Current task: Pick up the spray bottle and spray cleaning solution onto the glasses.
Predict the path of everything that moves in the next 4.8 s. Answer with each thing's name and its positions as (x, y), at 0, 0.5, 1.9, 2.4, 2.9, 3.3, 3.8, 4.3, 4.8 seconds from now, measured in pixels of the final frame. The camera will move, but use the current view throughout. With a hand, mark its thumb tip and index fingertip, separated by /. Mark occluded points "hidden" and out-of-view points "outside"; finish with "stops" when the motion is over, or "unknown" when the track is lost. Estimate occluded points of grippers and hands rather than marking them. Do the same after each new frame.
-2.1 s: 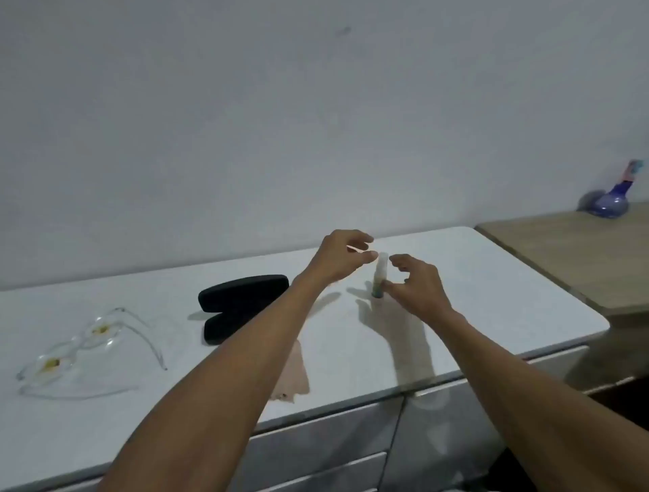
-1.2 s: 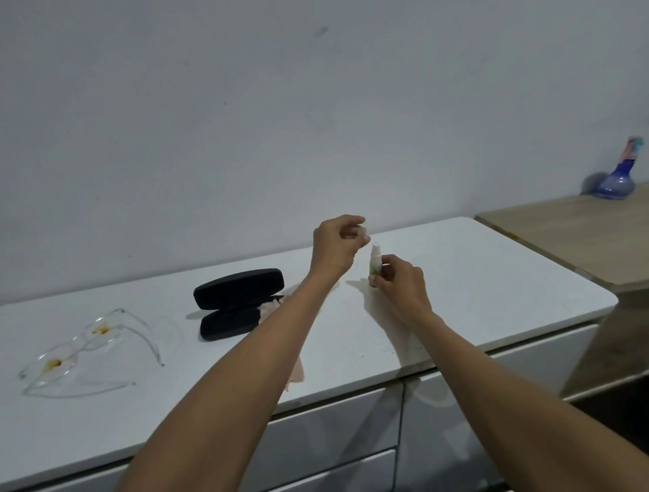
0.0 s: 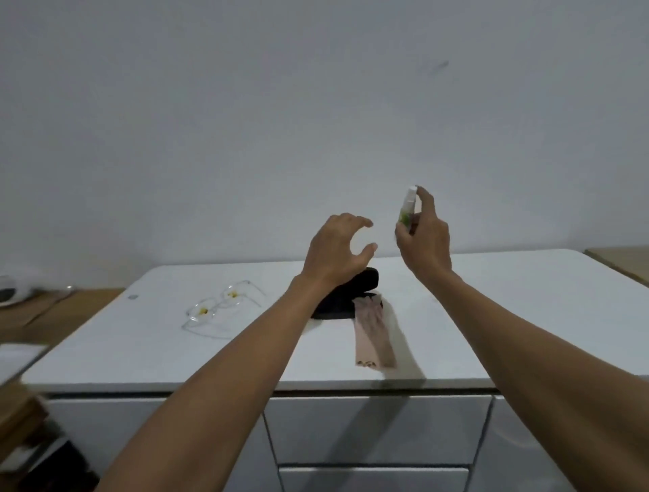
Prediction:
small spray bottle: (408, 208) (265, 236) (278, 277) (240, 264) (240, 255) (209, 261) (244, 248) (256, 255) (240, 263)
clear-framed glasses: (218, 302) (218, 302) (214, 274) (219, 262) (215, 262) (215, 259) (207, 256) (206, 248) (214, 242)
left hand: (374, 245)/(368, 226) (201, 310)/(213, 288) (180, 290)/(180, 286) (180, 273)/(178, 272) (176, 274)/(174, 271) (179, 271)/(176, 267) (169, 269)/(164, 268) (167, 263)/(161, 260) (175, 255)/(169, 252)
right hand: (404, 225)/(416, 190) (269, 249)/(264, 207) (275, 278)/(270, 257) (240, 265)/(233, 244) (243, 257)/(240, 242) (214, 266)/(205, 239) (247, 249)/(247, 232) (259, 243)/(251, 233) (244, 255)/(233, 244)

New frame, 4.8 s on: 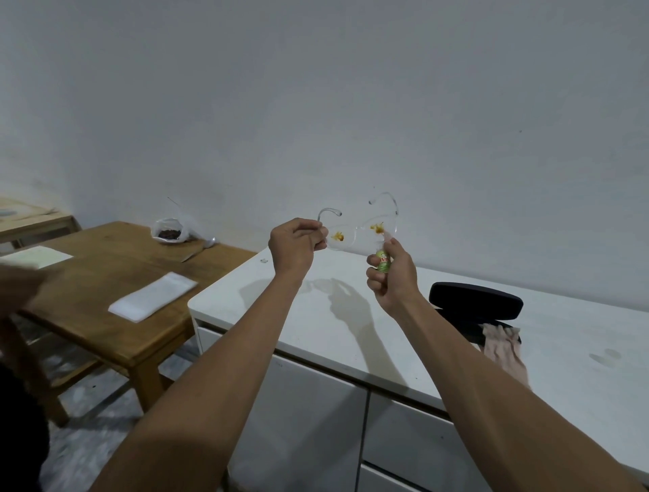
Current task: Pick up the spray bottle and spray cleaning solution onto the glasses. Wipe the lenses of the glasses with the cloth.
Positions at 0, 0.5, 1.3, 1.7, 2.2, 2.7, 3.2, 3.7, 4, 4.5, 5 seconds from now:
small spray bottle: (384, 256) (374, 261) (601, 272) outside outside outside stops
clear-framed glasses: (357, 229) (358, 233) (417, 249) (455, 265) (458, 266) (459, 272) (434, 269) (432, 270) (441, 267) (439, 268) (434, 265)
pink cleaning cloth: (506, 352) (506, 352) (506, 352) (506, 352) (506, 352) (502, 365) (479, 319) (462, 279) (459, 276) (449, 279) (451, 274)
left hand: (324, 234)/(319, 230) (325, 238)/(321, 235) (381, 250)/(382, 245) (415, 264)/(417, 260) (419, 265)/(420, 261) (419, 269)/(421, 265) (395, 267)/(395, 264) (393, 266)/(387, 263) (400, 263)/(395, 260) (397, 267)/(395, 262) (393, 261)/(388, 257)
right hand: (384, 248)/(376, 236) (377, 255)/(367, 243) (585, 269)/(602, 261) outside (608, 322)/(620, 307) (498, 393)/(488, 372) (480, 319)/(474, 320) (471, 268)/(468, 264) (468, 264)/(468, 267) (455, 269)/(464, 269) (466, 260)/(471, 258)

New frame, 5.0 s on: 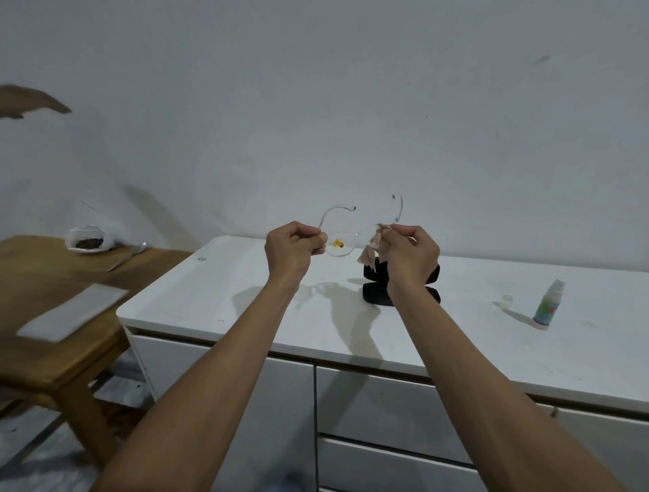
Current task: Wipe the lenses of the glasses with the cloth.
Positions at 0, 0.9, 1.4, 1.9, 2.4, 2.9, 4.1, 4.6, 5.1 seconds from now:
clear-framed glasses: (360, 240) (355, 237) (356, 233) (360, 230) (354, 244) (353, 242) (339, 234) (346, 223) (349, 224)
pink cleaning cloth: (374, 246) (368, 239) (362, 236) (366, 230) (370, 257) (358, 254) (333, 261) (323, 243) (332, 247)
left hand: (324, 242)/(319, 238) (319, 238)/(314, 237) (322, 238)/(317, 237) (328, 236)/(323, 236) (320, 247)/(313, 245) (319, 245)/(314, 243) (305, 244)/(301, 245) (314, 239)/(310, 241) (317, 244)/(313, 246)
right hand: (386, 233)/(390, 231) (376, 233)/(380, 227) (369, 230)/(373, 224) (367, 222)/(376, 221) (369, 240)/(376, 240) (363, 236)/(368, 237) (345, 251)/(344, 250) (319, 238)/(323, 234) (340, 240)/(340, 242)

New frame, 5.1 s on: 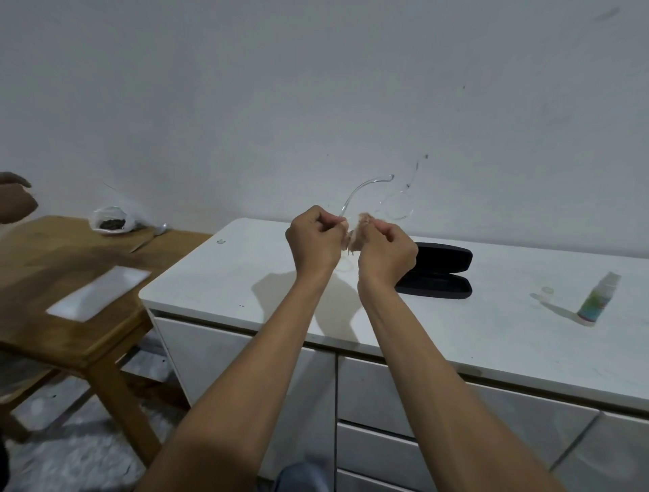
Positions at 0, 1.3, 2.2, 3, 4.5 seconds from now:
clear-framed glasses: (376, 207) (379, 206) (378, 202) (400, 209) (281, 258)
pink cleaning cloth: (357, 232) (354, 220) (354, 220) (371, 226) (375, 250)
left hand: (341, 229)/(337, 231) (343, 224)/(337, 225) (343, 225)/(336, 229) (357, 233)/(352, 237) (244, 264)/(250, 263)
right hand: (366, 225)/(366, 227) (351, 224)/(353, 219) (350, 227)/(350, 218) (373, 232)/(376, 223) (374, 235)/(371, 238)

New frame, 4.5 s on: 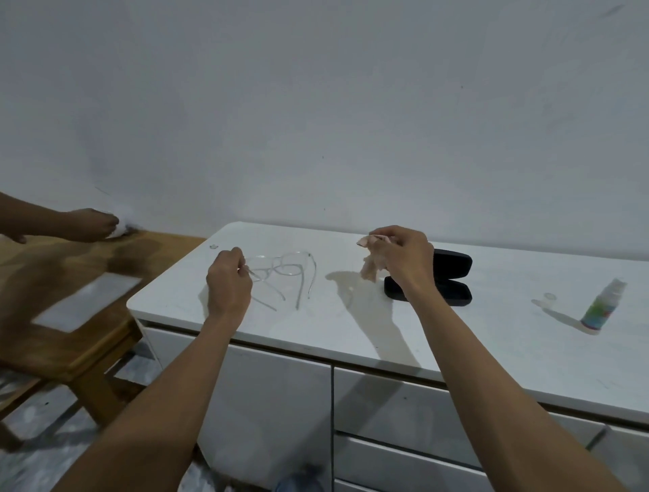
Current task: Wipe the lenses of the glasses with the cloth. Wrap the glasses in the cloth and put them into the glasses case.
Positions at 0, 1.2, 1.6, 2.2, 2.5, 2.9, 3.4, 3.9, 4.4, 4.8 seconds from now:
pink cleaning cloth: (371, 258) (440, 230) (455, 254) (439, 261) (448, 268) (444, 335) (438, 346) (434, 342) (435, 336) (437, 341)
left hand: (237, 271)/(242, 270) (392, 218)/(394, 211) (405, 204)/(406, 203) (393, 215)/(394, 214) (399, 223)/(396, 222) (393, 321)/(395, 317) (411, 298)/(405, 303) (408, 302)/(407, 303) (399, 293)/(396, 287) (421, 307)/(411, 307)
right hand: (370, 242)/(367, 245) (438, 187)/(435, 199) (424, 210)/(435, 214) (466, 227)/(462, 225) (479, 229)/(472, 228) (475, 331)/(469, 332) (465, 311)/(463, 317) (458, 319)/(446, 308) (468, 313)/(455, 297) (448, 336)/(451, 328)

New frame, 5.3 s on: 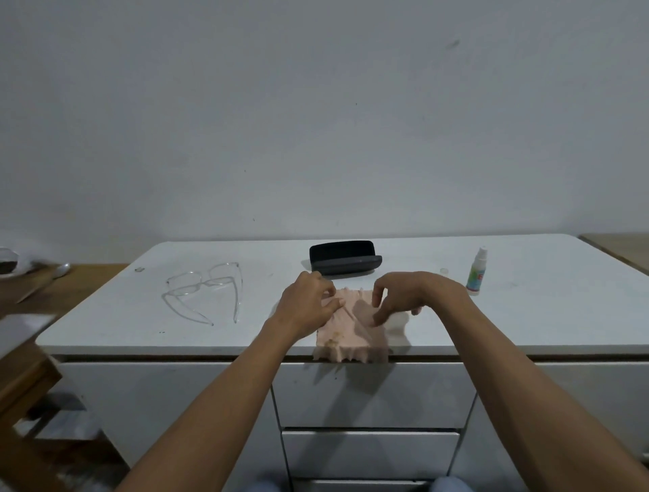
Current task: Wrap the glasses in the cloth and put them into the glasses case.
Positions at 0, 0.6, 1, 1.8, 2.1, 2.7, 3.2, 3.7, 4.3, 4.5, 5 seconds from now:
clear-framed glasses: (201, 285) (201, 285) (201, 285) (262, 274) (323, 290) (345, 308) stops
left hand: (343, 296)/(333, 295) (286, 267)/(285, 258) (162, 301)/(186, 287) (237, 249)/(240, 246) (299, 265)/(302, 262) (303, 293)/(315, 273) (314, 286)/(316, 285) (318, 297)/(319, 293) (311, 292)/(321, 289) (301, 295)/(321, 300) (292, 289)/(301, 286)
right hand: (373, 324)/(377, 308) (319, 279)/(314, 276) (254, 291)/(235, 280) (312, 240)/(304, 240) (369, 259)/(362, 255) (387, 278)/(377, 271) (371, 289)/(375, 288) (371, 294)/(371, 294) (381, 286)/(370, 288) (387, 288)/(373, 296) (397, 286)/(383, 287)

